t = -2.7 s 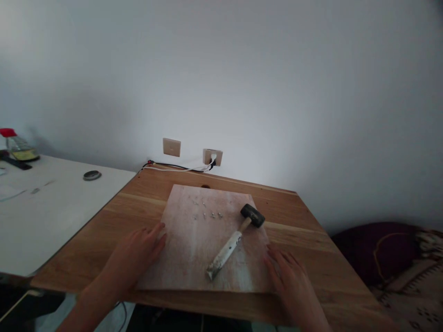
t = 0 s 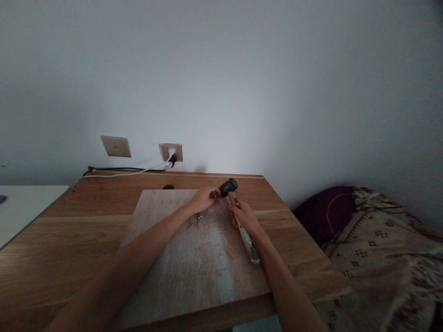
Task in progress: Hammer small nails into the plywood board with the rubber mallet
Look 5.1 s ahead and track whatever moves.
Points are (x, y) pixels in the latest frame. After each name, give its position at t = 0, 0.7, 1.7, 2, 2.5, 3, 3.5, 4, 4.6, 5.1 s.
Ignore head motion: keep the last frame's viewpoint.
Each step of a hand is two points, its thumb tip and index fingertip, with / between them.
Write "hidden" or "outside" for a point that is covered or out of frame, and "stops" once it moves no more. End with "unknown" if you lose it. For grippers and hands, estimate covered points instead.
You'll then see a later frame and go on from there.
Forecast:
rubber mallet with white handle: (239, 219) (243, 222) (242, 225) (241, 225) (240, 226) (240, 225) (238, 225) (233, 226) stops
small nail: hidden hidden hidden hidden (198, 220) (210, 199) (210, 199) (209, 199) (209, 198) hidden
left hand: (217, 200)/(221, 198) (220, 202)/(223, 200) (218, 203)/(222, 190) (219, 203)/(222, 193) (193, 222)/(196, 217) (207, 199)/(212, 198) (209, 201)/(213, 200) (209, 201)/(213, 192) (208, 201)/(213, 192) (201, 198)/(207, 194)
right hand: (227, 206)/(228, 206) (233, 205)/(235, 205) (228, 205)/(232, 205) (228, 206)/(231, 206) (226, 206)/(230, 206) (227, 205)/(230, 205) (226, 206)/(229, 206) (220, 208)/(222, 207) stops

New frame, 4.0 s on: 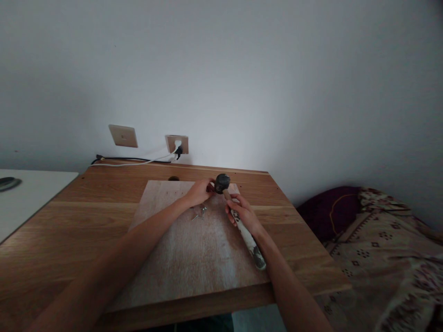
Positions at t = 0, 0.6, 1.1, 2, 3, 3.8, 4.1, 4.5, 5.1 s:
rubber mallet with white handle: (237, 219) (235, 219) (235, 220) (234, 221) (222, 218) stops
small nail: hidden hidden hidden hidden hidden (205, 212) (206, 210) (197, 187) (199, 190)
left hand: (213, 194)/(218, 185) (212, 194)/(217, 185) (205, 191)/(211, 187) (202, 194)/(209, 194) (204, 195)/(208, 182) (203, 213)/(200, 211) (203, 209)/(205, 211) (197, 189)/(198, 188) (199, 193)/(199, 193)
right hand: (225, 200)/(227, 200) (224, 201)/(226, 200) (223, 202)/(225, 201) (223, 202)/(225, 201) (210, 199)/(213, 198) stops

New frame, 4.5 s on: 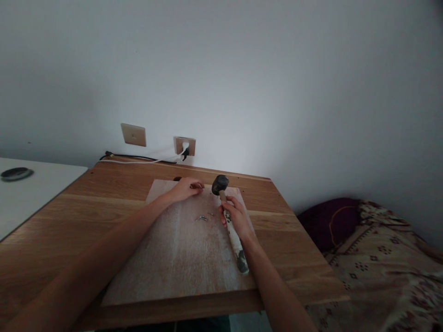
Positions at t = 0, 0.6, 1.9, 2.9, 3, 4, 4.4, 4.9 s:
rubber mallet with white handle: (228, 220) (228, 221) (221, 221) (232, 218) (232, 218) (210, 216) (208, 218) (208, 221)
small nail: hidden hidden hidden (209, 213) (208, 203) (196, 191) stops
left hand: (202, 191)/(203, 190) (203, 195)/(203, 194) (201, 195)/(206, 184) (208, 208)/(214, 213) (205, 203)/(210, 207) (193, 194)/(199, 185) stops
right hand: (220, 201)/(222, 200) (219, 201)/(220, 201) (211, 203)/(212, 202) (226, 197)/(226, 197) (226, 197)/(226, 197) (201, 197)/(204, 197) (199, 199)/(203, 198) (198, 202)/(201, 200)

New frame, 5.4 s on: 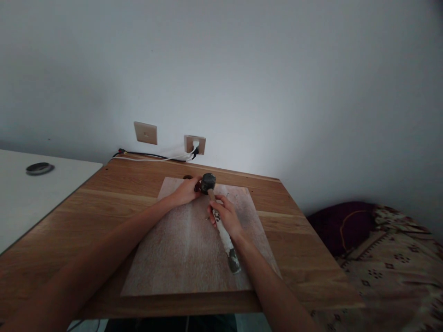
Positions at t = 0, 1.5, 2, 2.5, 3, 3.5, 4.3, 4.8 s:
rubber mallet with white handle: (219, 219) (234, 216) (233, 218) (231, 218) (217, 214) (210, 219) (227, 211) (227, 213)
small nail: hidden (214, 210) (198, 189) (198, 191) (196, 191) (195, 191) hidden hidden
small nail: hidden hidden hidden hidden hidden hidden (206, 213) (195, 189)
left hand: (202, 193)/(206, 183) (213, 208)/(219, 209) (197, 189)/(198, 190) (197, 192)/(197, 192) (196, 192)/(199, 185) (196, 193)/(200, 182) (204, 209)/(205, 205) (194, 189)/(195, 195)
right hand: (209, 200)/(211, 198) (229, 198)/(228, 194) (227, 197)/(226, 193) (224, 198)/(222, 193) (206, 195)/(208, 197) (199, 201)/(200, 200) (221, 192)/(222, 196) (220, 190)/(222, 197)

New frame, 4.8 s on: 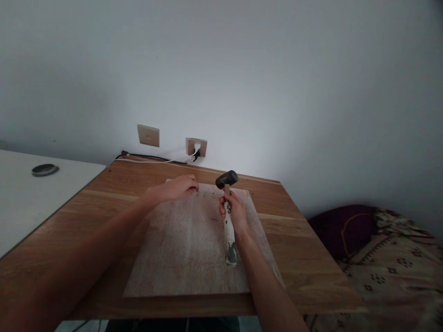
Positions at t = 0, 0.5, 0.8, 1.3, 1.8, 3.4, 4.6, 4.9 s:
rubber mallet with white handle: (228, 215) (228, 215) (227, 215) (210, 218) (208, 218) hidden (202, 214) (199, 219)
small nail: (215, 219) (215, 219) (215, 219) hidden hidden (198, 193) (182, 192) (183, 191)
left hand: (196, 191)/(197, 196) (193, 190)/(193, 194) (194, 191)/(194, 193) (191, 193)/(196, 185) (192, 193)/(196, 186) (194, 195)/(197, 198) (186, 194)/(190, 187) (185, 195)/(191, 186)
right hand: (222, 192)/(224, 199) (221, 193)/(222, 198) (220, 194)/(221, 198) (201, 203)/(200, 200) (197, 204)/(196, 198) unknown

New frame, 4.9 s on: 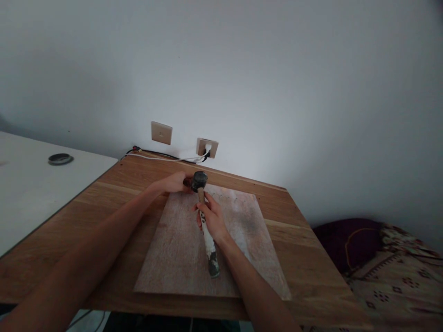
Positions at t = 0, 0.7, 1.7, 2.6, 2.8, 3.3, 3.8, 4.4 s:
plywood board: (212, 234) (212, 234) (209, 233) (277, 238) (277, 239) (220, 236) (209, 235) (209, 235)
rubber mallet with white handle: (204, 219) (204, 219) (303, 244) (303, 244) (303, 244) (303, 244) (303, 244) (239, 235)
left hand: (193, 194)/(199, 186) (193, 194)/(199, 187) (174, 190)/(180, 181) (241, 195)/(240, 189) (239, 197)/(238, 192) (193, 188)/(190, 185) (206, 196)/(205, 189) (204, 192)/(205, 187)
right hand: (196, 204)/(195, 194) (195, 204)/(196, 194) (250, 244)/(250, 235) (346, 284)/(334, 269) (340, 276)/(337, 269) (289, 272)/(288, 259) (238, 239)/(232, 228) (251, 218)/(246, 214)

